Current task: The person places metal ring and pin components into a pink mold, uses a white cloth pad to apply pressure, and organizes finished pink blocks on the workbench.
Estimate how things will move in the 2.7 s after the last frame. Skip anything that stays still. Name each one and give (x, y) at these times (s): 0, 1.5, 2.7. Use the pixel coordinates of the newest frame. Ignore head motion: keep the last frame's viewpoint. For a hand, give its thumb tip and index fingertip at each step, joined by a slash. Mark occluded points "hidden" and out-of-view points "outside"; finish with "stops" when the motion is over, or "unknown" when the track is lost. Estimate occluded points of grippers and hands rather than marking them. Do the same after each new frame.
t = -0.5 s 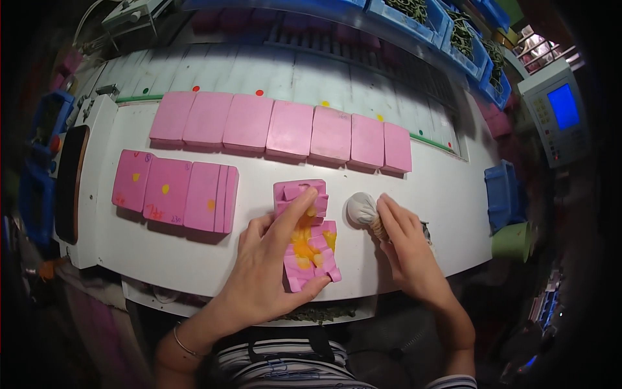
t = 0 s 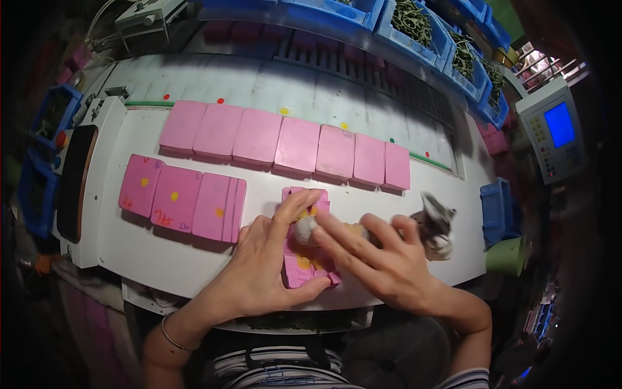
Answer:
pink mold with yellow interior: (307, 240) (301, 243) (304, 268)
white cloth pad with bound handle: (364, 232) (401, 248) (401, 248)
left hand: (321, 284)/(305, 190) (311, 276)/(313, 210) (300, 302)/(301, 245)
right hand: (353, 259)/(327, 227) (331, 278)/(330, 240) (314, 295)/(327, 232)

